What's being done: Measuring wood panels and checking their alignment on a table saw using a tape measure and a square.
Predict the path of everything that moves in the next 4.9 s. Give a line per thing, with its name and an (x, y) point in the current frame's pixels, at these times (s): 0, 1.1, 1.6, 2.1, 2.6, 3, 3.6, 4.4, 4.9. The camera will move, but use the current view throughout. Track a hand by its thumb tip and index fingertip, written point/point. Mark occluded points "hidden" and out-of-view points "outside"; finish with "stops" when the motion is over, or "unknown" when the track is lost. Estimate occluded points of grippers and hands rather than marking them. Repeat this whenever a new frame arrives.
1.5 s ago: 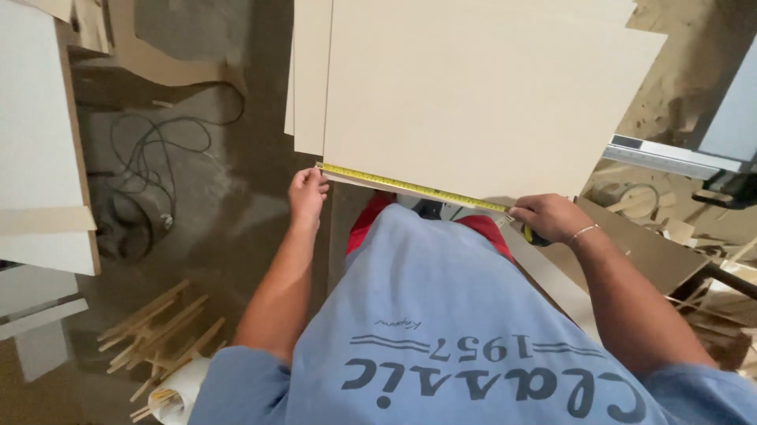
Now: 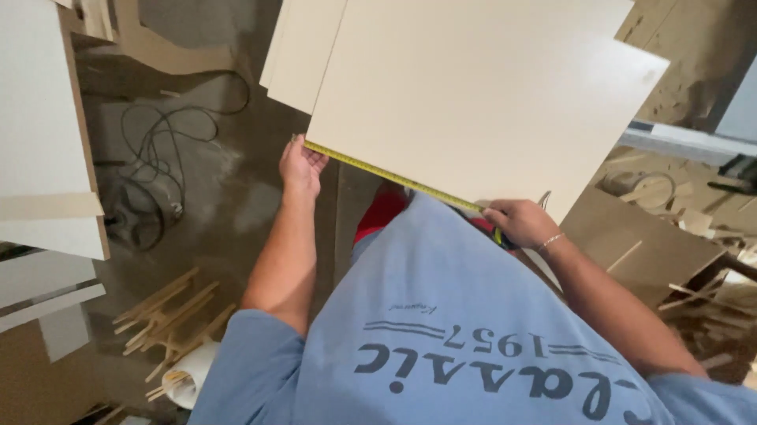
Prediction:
yellow and black tape measure: (505, 238) (508, 245) (516, 249) (566, 251) (565, 253) stops
beige wood panel: (473, 94) (475, 113) (480, 111) (469, 86) (477, 97) (484, 99) stops
right hand: (484, 213)/(486, 221) (496, 219)/(496, 221) (512, 227)/(515, 228) (570, 231)/(568, 228) (566, 232)/(563, 228) (569, 234)/(563, 229) stops

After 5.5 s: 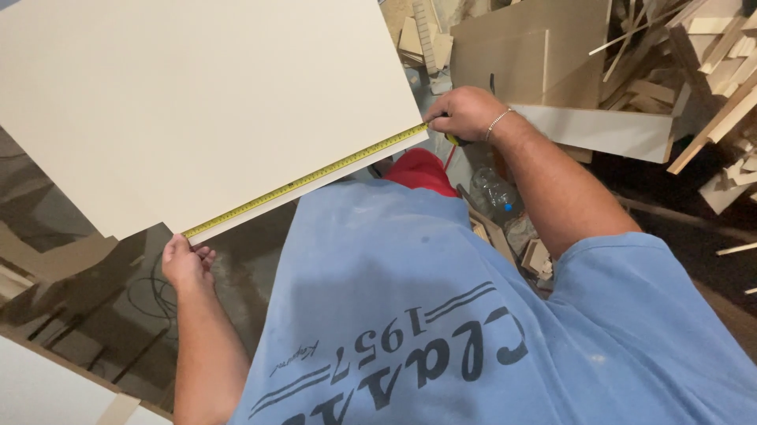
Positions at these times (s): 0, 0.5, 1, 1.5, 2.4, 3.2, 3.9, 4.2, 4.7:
yellow and black tape measure: (457, 138) (456, 138) (456, 137) (456, 138) (371, 145) (293, 162) (329, 82) outside outside
beige wood panel: (231, 89) (231, 88) (232, 87) (227, 90) (177, 105) (156, 111) (145, 108) outside (14, 24)
stack of beige wood panels: (80, 148) (80, 148) (80, 148) (80, 148) (195, 96) (188, 103) (182, 95) outside outside
left hand: (175, 237)/(181, 236) (175, 236)/(182, 235) (177, 236)/(183, 235) (177, 237)/(183, 235) (137, 222)/(159, 217) (54, 169)/(67, 170) (13, 184)/(37, 191) outside outside
right hand: (431, 126)/(425, 120) (431, 125)/(424, 121) (431, 125)/(425, 121) (431, 125)/(426, 121) (324, 138)/(337, 136) (259, 145)/(275, 146) (292, 37)/(313, 43) outside outside

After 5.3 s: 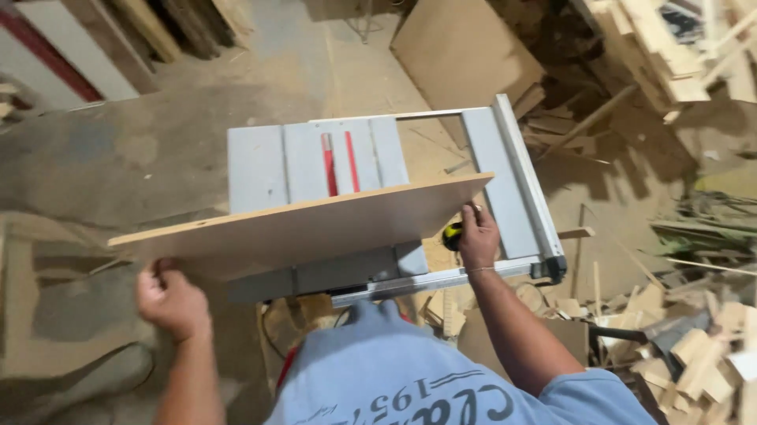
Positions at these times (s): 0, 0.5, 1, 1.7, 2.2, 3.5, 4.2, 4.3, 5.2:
yellow and black tape measure: (453, 236) (456, 238) (484, 208) hidden hidden outside outside stops
beige wood panel: (319, 229) (335, 229) (324, 235) (359, 220) (334, 244) outside outside outside outside
stack of beige wood panels: (319, 226) (337, 223) (318, 232) (362, 213) (336, 241) outside outside outside outside
left hand: (165, 272)/(162, 259) (159, 265)/(125, 254) (125, 252)/(125, 242) (219, 271)/(202, 262) (196, 325)/(194, 328) outside outside outside outside
right hand: (466, 208)/(464, 201) (463, 211)/(460, 211) (488, 185)/(488, 179) unknown

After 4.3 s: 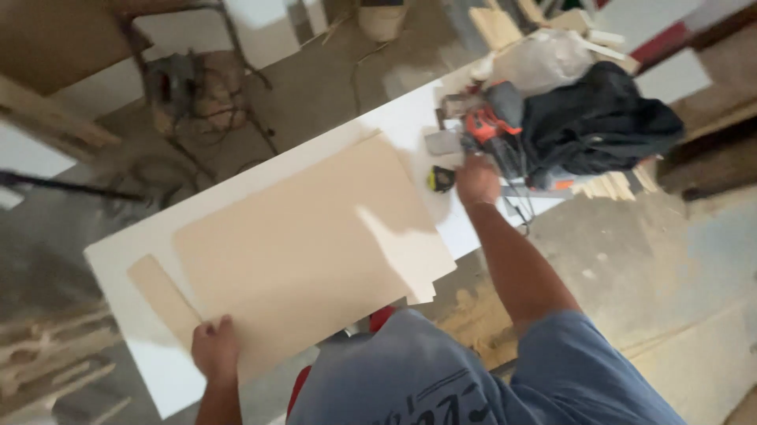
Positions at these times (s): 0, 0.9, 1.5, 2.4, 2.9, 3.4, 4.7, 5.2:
beige wood panel: (310, 250) (305, 260) (305, 269) (314, 270) (338, 279) (313, 313) (308, 316) (308, 326)
stack of beige wood panels: (310, 250) (225, 335) (225, 335) (225, 335) (225, 335) (225, 335) hidden hidden
metal try square: (515, 191) (454, 260) (385, 414) (347, 409) (284, 407) (284, 397) stops
left hand: (224, 316)/(218, 327) (224, 385)/(231, 376) (240, 388)/(247, 375) (267, 392)/(277, 381) (304, 394)/(311, 378) (281, 399)/(274, 402) (287, 391)/(287, 389) (294, 395)/(295, 394)
right hand: (460, 168)/(468, 163) (445, 293)/(447, 278) (386, 414)/outside (373, 408)/(351, 410) (314, 420)/(308, 407) (322, 405)/(322, 395) stops

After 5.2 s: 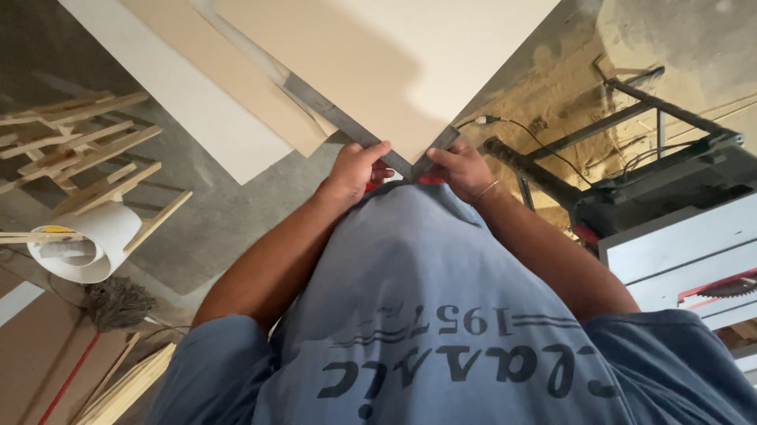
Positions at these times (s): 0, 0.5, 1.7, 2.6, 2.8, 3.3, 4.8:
beige wood panel: (396, 53) (394, 62) (398, 71) stops

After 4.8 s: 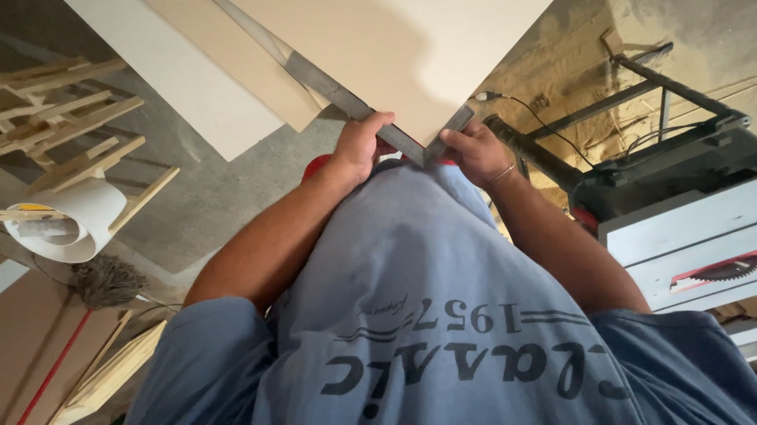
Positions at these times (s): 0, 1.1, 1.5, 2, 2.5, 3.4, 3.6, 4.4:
beige wood panel: (402, 47) (424, 43) (447, 36) (446, 52) (436, 56) (431, 62) (433, 66) (433, 85)
metal try square: (388, 132) (445, 156) (471, 160) (477, 168) stops
left hand: (398, 111)/(386, 116) (395, 122)/(390, 126) (409, 130)/(405, 142) (360, 108)/(375, 121) (362, 101)/(376, 116) (361, 103)/(372, 111) (361, 102)/(373, 116) (364, 104)/(374, 118)
right hand: (437, 132)/(435, 122) (493, 138)/(497, 136) (537, 143)/(538, 126) (533, 147)/(527, 139) (537, 154)/(531, 143) (538, 146)/(534, 134) stops

